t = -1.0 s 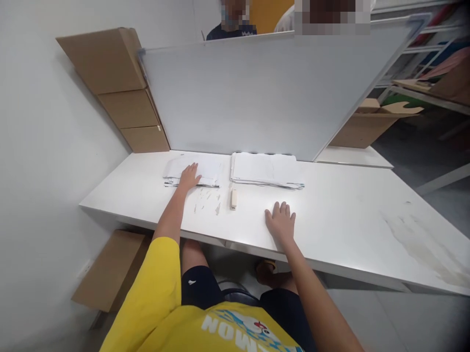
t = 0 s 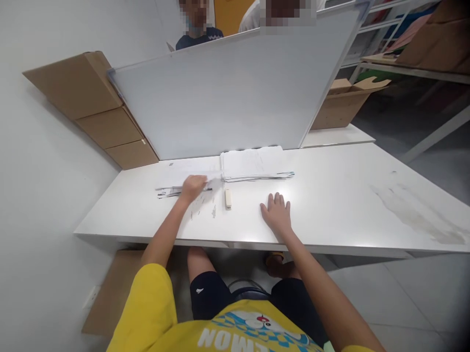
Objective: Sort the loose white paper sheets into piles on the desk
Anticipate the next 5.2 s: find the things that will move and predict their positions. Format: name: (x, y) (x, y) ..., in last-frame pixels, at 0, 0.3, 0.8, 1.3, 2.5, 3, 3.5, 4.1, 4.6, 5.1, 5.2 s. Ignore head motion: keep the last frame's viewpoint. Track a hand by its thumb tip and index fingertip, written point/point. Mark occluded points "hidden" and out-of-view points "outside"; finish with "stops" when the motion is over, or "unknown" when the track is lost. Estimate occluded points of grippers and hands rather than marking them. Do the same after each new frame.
white printed paper sheets: (202, 186) (242, 202) (255, 203) (288, 221) hidden hidden (283, 229) (299, 235) (296, 234) (284, 227) (281, 226)
white printed paper sheets: hidden hidden hidden hidden (229, 192) (187, 171) stops
left hand: (206, 184)/(205, 181) (257, 218)/(259, 219) (273, 227)/(276, 221) (258, 210)/(249, 196) unknown
right hand: (263, 204)/(270, 195) (276, 201)/(270, 210) (280, 208)/(282, 208) (320, 226)/(323, 226) (245, 193)/(232, 191) (198, 173)/(198, 164) (236, 198)/(237, 190) (271, 251)/(277, 228) (277, 250)/(266, 236) (273, 249)/(261, 235) (269, 252)/(259, 235)

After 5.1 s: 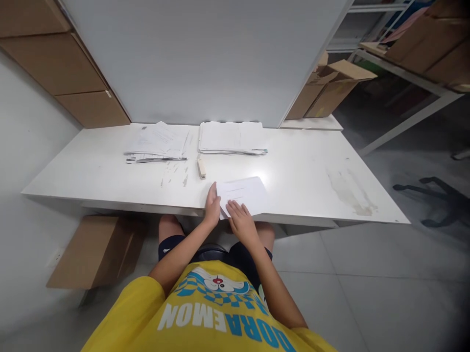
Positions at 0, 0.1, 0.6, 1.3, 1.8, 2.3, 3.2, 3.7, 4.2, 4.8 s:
white printed paper sheets: (242, 197) (240, 196) (232, 205) (224, 217) (220, 214) (216, 189) (226, 184) (219, 142) (226, 137) (229, 137)
left hand: (221, 196)/(217, 183) (219, 196)/(213, 182) (210, 221)/(207, 214) (203, 215)/(209, 217) (198, 214)/(200, 222) (191, 195)/(189, 191) (195, 183)/(207, 173) (195, 181)/(202, 168) (197, 184)/(202, 170) (200, 188)/(204, 175)
right hand: (231, 216)/(224, 204) (228, 219)/(222, 205) (231, 227)/(220, 217) (251, 228)/(244, 231) (246, 222)/(244, 223) (241, 192)/(242, 198) (249, 191)/(249, 195) (244, 146)/(241, 143) (244, 142)/(246, 136) (238, 180)/(241, 172)

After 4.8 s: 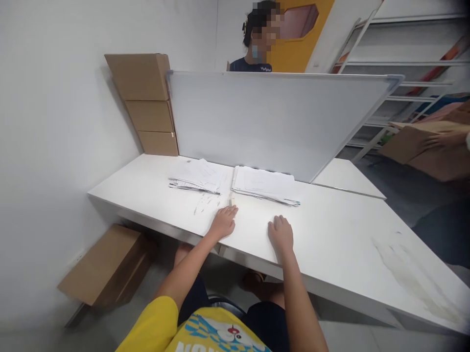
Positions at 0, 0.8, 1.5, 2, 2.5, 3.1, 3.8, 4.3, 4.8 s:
small cream stapler: (232, 201) (238, 212) (242, 215) stops
white printed paper sheets: (198, 173) (198, 173) (198, 173) (209, 167) (211, 188) (285, 232) (298, 254) (311, 255) (313, 251)
left hand: (233, 221)/(239, 209) (243, 228)/(247, 215) (202, 178)/(192, 174) (199, 179)/(196, 178) (198, 204)/(197, 203) (269, 251)/(268, 249) (270, 253)/(269, 256) (275, 251)/(275, 254) unknown
right hand: (272, 223)/(275, 216) (270, 223)/(277, 216) (269, 220)/(276, 214) (269, 221)/(276, 215) (274, 240)/(268, 234) (292, 260)/(287, 253) (301, 276)/(302, 270) (323, 277)/(325, 263) (333, 269)/(345, 251)

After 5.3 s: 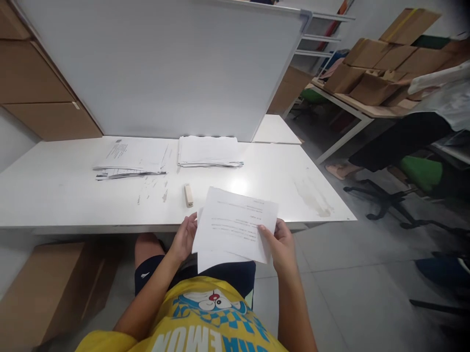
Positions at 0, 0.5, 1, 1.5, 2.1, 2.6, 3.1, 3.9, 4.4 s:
white printed paper sheets: (236, 228) (218, 243) (200, 233) (202, 228) (201, 224) (199, 222) (200, 214) (204, 229) (212, 220)
right hand: (260, 224)/(263, 220) (240, 232)/(238, 227) (217, 218)/(220, 204) (219, 215)/(220, 204) (220, 215)/(222, 205) (220, 212)/(221, 204) (222, 207)/(222, 198) (227, 227)/(228, 214) (241, 221)/(242, 210)

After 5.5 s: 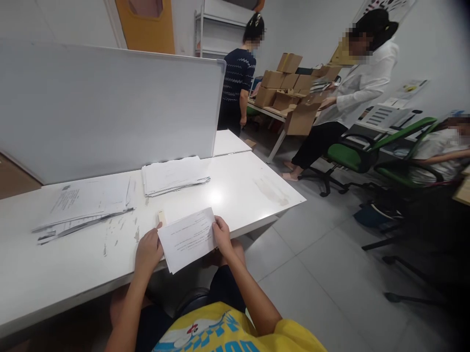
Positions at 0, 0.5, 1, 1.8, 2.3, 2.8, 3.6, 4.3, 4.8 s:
small cream stapler: (161, 220) (160, 219) (162, 219) (162, 229) (161, 235) (162, 229) stops
white printed paper sheets: (188, 239) (188, 239) (190, 240) (178, 222) (174, 182) (178, 179) stops
left hand: (162, 238)/(163, 225) (162, 237)/(163, 223) (162, 238)/(163, 225) (163, 242)/(166, 233) (164, 250)/(166, 232) (144, 228)/(141, 211) (119, 205)/(106, 200) (115, 207)/(107, 203) (114, 207)/(103, 202)
right hand: (214, 223)/(209, 219) (214, 223)/(209, 219) (214, 224)/(210, 220) (203, 201)/(198, 197) (190, 171)/(192, 170) (213, 213)/(214, 207) (204, 214)/(207, 205) stops

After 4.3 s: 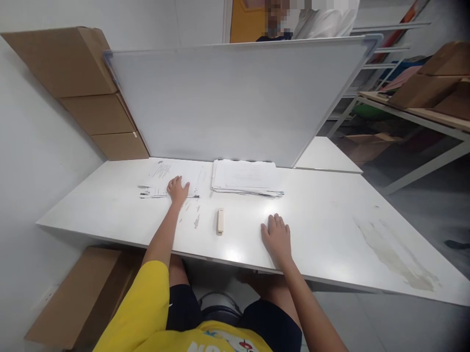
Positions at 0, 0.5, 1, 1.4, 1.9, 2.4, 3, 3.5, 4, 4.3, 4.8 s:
white paper sheets with blank back: (173, 176) (173, 177) (175, 173) (202, 209) (245, 260) (239, 261) (242, 274) (243, 277) (234, 268) (233, 266) (236, 249)
left hand: (187, 183)/(182, 177) (186, 183)/(180, 176) (175, 179)/(174, 176) (188, 225)/(188, 222) (203, 249)/(204, 242) (193, 256)/(200, 251) (213, 266)/(211, 257) (212, 268)/(214, 260) (204, 267)/(204, 275) (203, 265)/(204, 271) (206, 258)/(203, 250)
right hand: (265, 225)/(270, 217) (265, 226)/(270, 217) (265, 226)/(270, 217) (266, 225)/(262, 222) (306, 298)/(263, 261) (268, 271)/(261, 264) (268, 278)/(265, 272) (273, 276)/(267, 260) (257, 260)/(255, 255) (258, 256)/(256, 250) (262, 245)/(258, 238)

